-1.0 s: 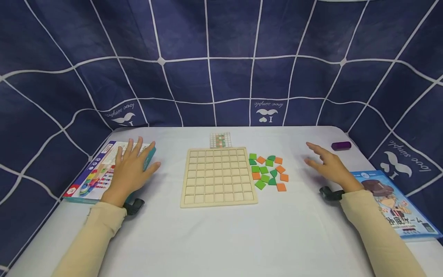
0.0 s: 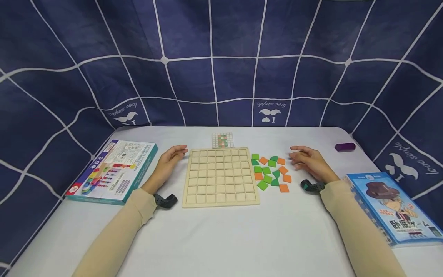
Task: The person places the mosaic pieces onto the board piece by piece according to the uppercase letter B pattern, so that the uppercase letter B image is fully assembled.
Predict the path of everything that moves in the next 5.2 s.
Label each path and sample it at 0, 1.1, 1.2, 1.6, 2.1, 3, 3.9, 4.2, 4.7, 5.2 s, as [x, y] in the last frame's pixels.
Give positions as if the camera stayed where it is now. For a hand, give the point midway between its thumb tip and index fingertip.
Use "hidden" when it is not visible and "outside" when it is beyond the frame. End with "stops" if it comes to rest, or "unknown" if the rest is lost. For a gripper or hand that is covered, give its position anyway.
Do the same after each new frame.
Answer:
orange square tile: [281, 161] [281, 161] [282, 160] [281, 159] [270, 153] [241, 152] [218, 150] [214, 151] [212, 157] [211, 159]
left hand: [180, 150] [184, 163] stops
right hand: [291, 154] [285, 164] [286, 163] [285, 162] [272, 156] [242, 153] [219, 151] [213, 152] [211, 157] [212, 160]

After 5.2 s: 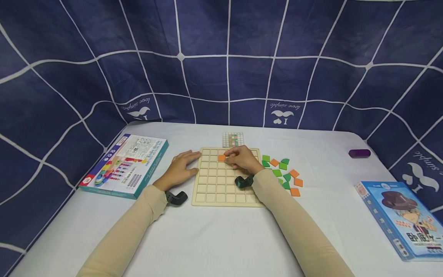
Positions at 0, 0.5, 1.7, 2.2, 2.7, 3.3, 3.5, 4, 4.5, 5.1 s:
light green square tile: [266, 158] [266, 158] [266, 158] [268, 156] [268, 155] [267, 152] [267, 150] [258, 146] [248, 147] [233, 151]
right hand: [222, 159] [224, 157] [271, 148] [269, 154] [270, 155] [269, 154] [268, 152] [259, 149] [249, 148] [234, 152]

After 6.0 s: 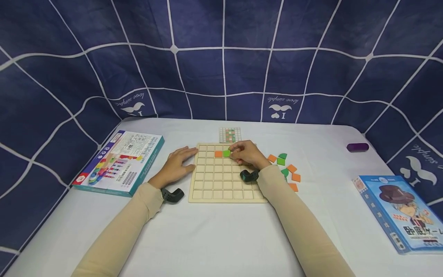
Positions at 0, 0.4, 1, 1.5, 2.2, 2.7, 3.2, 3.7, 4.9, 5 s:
dark green quarter-circle tile: [263, 159] [263, 159] [263, 159] [263, 159] [264, 158] [263, 156] [255, 152] [242, 151] [235, 154] [235, 154]
right hand: [227, 154] [229, 152] [258, 149] [262, 157] [263, 160] [262, 156] [254, 151] [242, 150] [232, 154] [232, 155]

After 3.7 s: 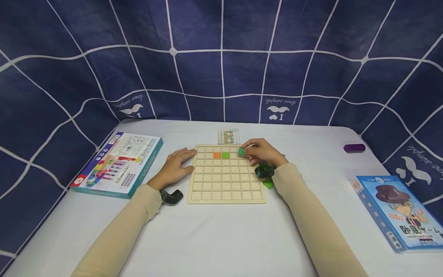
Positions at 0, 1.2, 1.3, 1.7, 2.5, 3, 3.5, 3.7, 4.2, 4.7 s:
right hand: [240, 151] [231, 155] [231, 156] [231, 156] [241, 155] [261, 156] [263, 168] [264, 165] stops

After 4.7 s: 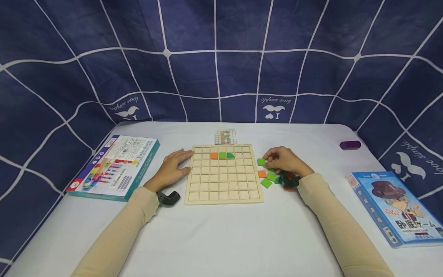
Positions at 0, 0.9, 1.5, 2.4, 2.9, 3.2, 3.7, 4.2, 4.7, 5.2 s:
light green square tile: [262, 162] [252, 156] [238, 156] [218, 154] [215, 160] stops
right hand: [263, 165] [254, 158] [238, 158] [217, 158] [214, 161] [213, 163] [214, 164] [221, 154] [252, 141] [270, 143]

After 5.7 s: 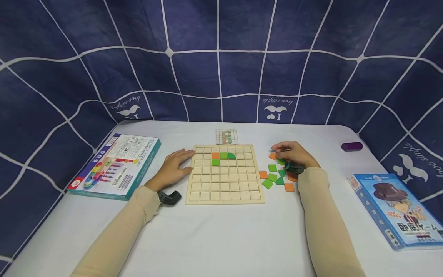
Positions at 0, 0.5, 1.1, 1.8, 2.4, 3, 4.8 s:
orange square tile: [273, 155] [271, 155] [270, 154] [270, 154] [271, 153] [269, 152] [234, 159]
right hand: [273, 153] [270, 155] [272, 156] [272, 156] [272, 156] [271, 154] [233, 161]

